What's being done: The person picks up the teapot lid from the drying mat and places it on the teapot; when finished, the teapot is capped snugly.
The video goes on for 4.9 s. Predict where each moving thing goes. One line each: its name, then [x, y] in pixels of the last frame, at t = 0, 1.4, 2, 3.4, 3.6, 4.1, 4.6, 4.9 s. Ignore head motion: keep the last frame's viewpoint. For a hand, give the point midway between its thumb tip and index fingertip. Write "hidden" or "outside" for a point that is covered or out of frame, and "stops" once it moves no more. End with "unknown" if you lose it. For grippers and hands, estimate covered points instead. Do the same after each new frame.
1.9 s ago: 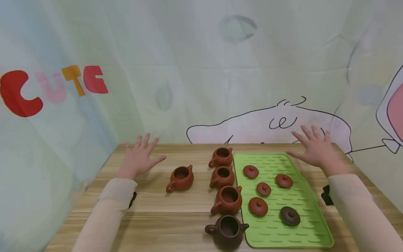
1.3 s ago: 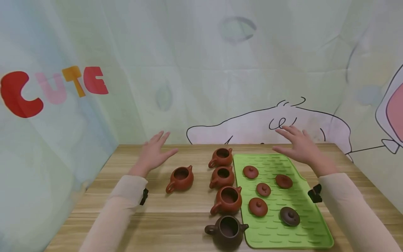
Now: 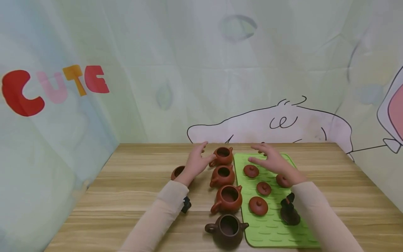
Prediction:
red clay teapot lid: [251, 171] [251, 170] [250, 171] [226, 150] [224, 149] stops
left hand: [204, 147] [207, 158] stops
right hand: [242, 152] [242, 168] [243, 168] [220, 148] [217, 147] [215, 148] stops

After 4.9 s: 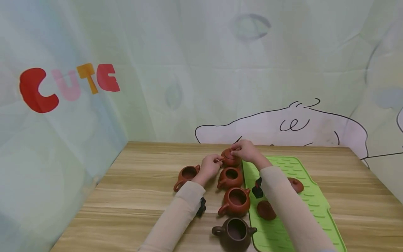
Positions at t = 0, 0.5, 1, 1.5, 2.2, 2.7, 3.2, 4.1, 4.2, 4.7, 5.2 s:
red clay teapot lid: [297, 185] [297, 185] [297, 185] [297, 185] [297, 185] [295, 186] [295, 186] [277, 171] [272, 168] [240, 158] [211, 159]
left hand: [215, 159] [215, 159] [204, 152] [185, 157] [173, 176] [172, 183] stops
right hand: [223, 151] [227, 147] [252, 145] [274, 155] [281, 174] [283, 180] [284, 182] [267, 167] [262, 164] [232, 155] [203, 157]

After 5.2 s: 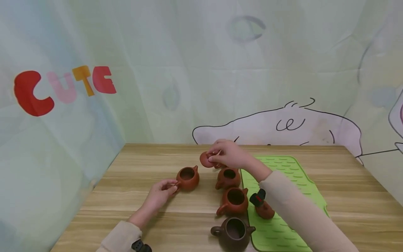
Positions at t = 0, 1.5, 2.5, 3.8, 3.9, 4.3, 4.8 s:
red clay teapot lid: [208, 159] [187, 173] stops
left hand: [170, 184] [170, 184] [170, 184] [197, 166] [202, 167] [212, 173] [215, 179]
right hand: [201, 158] [179, 169] [179, 171] [236, 159] [243, 161] [254, 170] [257, 181]

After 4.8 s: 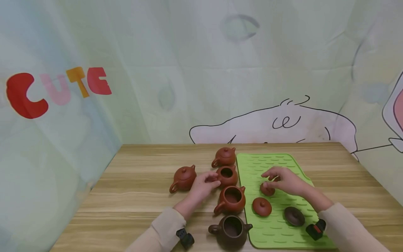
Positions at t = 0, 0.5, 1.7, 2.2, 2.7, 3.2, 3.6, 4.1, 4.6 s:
small red clay teapot lid: [268, 189] [268, 189] [264, 184] [251, 173] [237, 169] [229, 168] [226, 171] stops
right hand: [254, 179] [256, 185] [254, 182] [242, 171] [228, 168] [219, 167] [218, 169] stops

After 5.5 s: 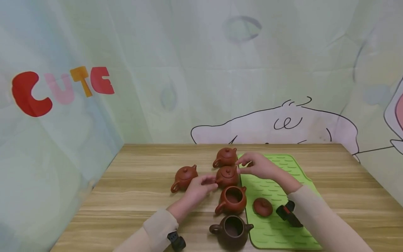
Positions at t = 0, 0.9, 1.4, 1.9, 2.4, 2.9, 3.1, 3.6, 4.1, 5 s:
large red clay teapot lid: [263, 207] [263, 207] [262, 207] [263, 207] [263, 207] [260, 199] [256, 195] [242, 192] [235, 194] [234, 195]
left hand: [209, 181] [213, 204] stops
right hand: [228, 167] [253, 196] [252, 202] [251, 203] [252, 202] [249, 194] [246, 191] [232, 189] [225, 190] [224, 192]

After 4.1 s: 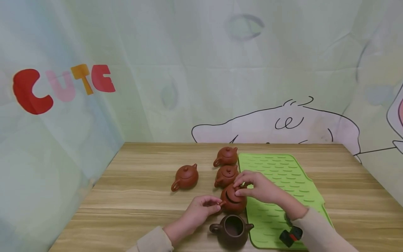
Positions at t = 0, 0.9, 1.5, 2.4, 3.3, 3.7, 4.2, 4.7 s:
left hand: [214, 204] [215, 204] [215, 203] [208, 213] [210, 222] stops
right hand: [226, 190] [224, 191] [224, 190] [265, 197] [286, 208] [285, 211] stops

